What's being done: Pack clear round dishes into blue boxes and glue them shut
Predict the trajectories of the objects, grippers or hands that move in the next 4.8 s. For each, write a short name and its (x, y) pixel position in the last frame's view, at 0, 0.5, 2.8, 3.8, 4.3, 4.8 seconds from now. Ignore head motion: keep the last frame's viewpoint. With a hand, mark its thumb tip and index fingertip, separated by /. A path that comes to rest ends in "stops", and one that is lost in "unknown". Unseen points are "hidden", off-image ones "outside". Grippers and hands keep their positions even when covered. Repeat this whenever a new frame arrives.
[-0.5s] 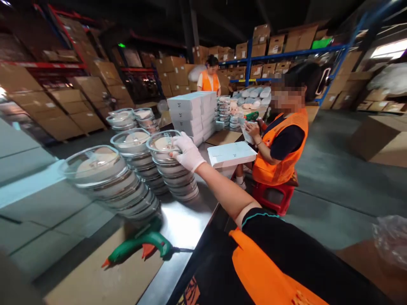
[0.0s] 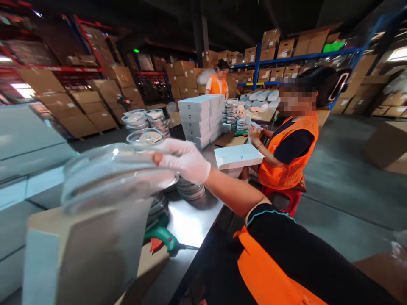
green hot glue gun: (159, 235) (159, 235) hidden (133, 230) stops
right hand: (144, 159)/(154, 157) (82, 262)/(76, 247) unknown

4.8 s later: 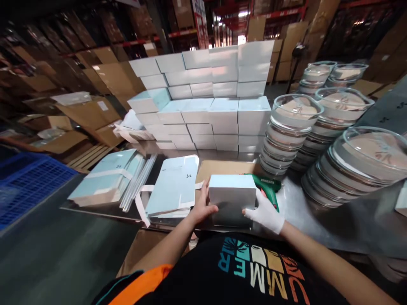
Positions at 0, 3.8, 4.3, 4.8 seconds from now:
green hot glue gun: (268, 187) (269, 184) (277, 180) (290, 175)
light blue cardboard box: (232, 199) (175, 102) stops
light blue cardboard box: (174, 184) (222, 191) (229, 186) (230, 189)
left hand: (217, 208)/(211, 176) (206, 181)/(203, 170) (229, 192)/(218, 176) (226, 192)/(215, 176)
right hand: (241, 207)/(242, 184) (269, 196)/(270, 189) unknown

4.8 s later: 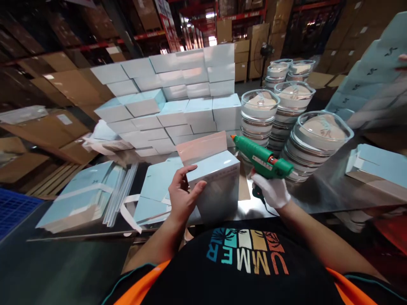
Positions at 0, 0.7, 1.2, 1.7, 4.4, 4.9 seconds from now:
green hot glue gun: (261, 158) (249, 190) stops
light blue cardboard box: (213, 180) (221, 180) (219, 181) (222, 183) (222, 150) (215, 190)
clear round dish: (260, 103) (260, 103) (260, 103) (260, 103) (287, 94) (217, 175)
left hand: (206, 179)/(195, 168) (207, 178)/(204, 167) (213, 185)/(209, 171) (208, 185)/(207, 175) (214, 176)/(201, 159) (210, 198)/(204, 184)
right hand: (249, 168)/(248, 173) (237, 164)/(232, 150) (238, 182)/(233, 171) (232, 183)/(231, 154) (333, 83)/(329, 96) (237, 191)/(235, 160)

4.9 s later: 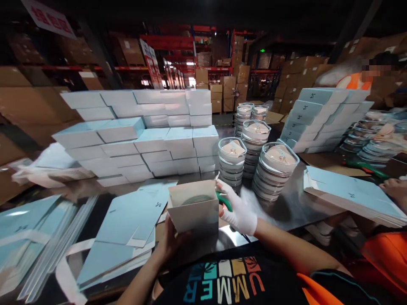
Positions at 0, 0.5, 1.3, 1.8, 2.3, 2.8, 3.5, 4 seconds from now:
green hot glue gun: (225, 201) (226, 198) (227, 196) (211, 193) (223, 198) (219, 196) (212, 194) (212, 194)
light blue cardboard box: (195, 216) (194, 214) (188, 208) (187, 209) (184, 211) (193, 212) (186, 218) (198, 210)
left hand: (189, 227)/(181, 212) (186, 228)/(180, 212) (182, 212)/(173, 203) (186, 216)/(177, 205) (172, 212)/(168, 203) (180, 212)/(176, 205) (178, 223)/(180, 213) (172, 219)/(162, 193)
right hand: (216, 214)/(213, 183) (209, 195)/(208, 184) (223, 213)/(221, 207) (211, 208)/(218, 207) (226, 191)/(230, 201) (199, 195)/(198, 186) (201, 217)/(191, 214) (204, 208)/(210, 191)

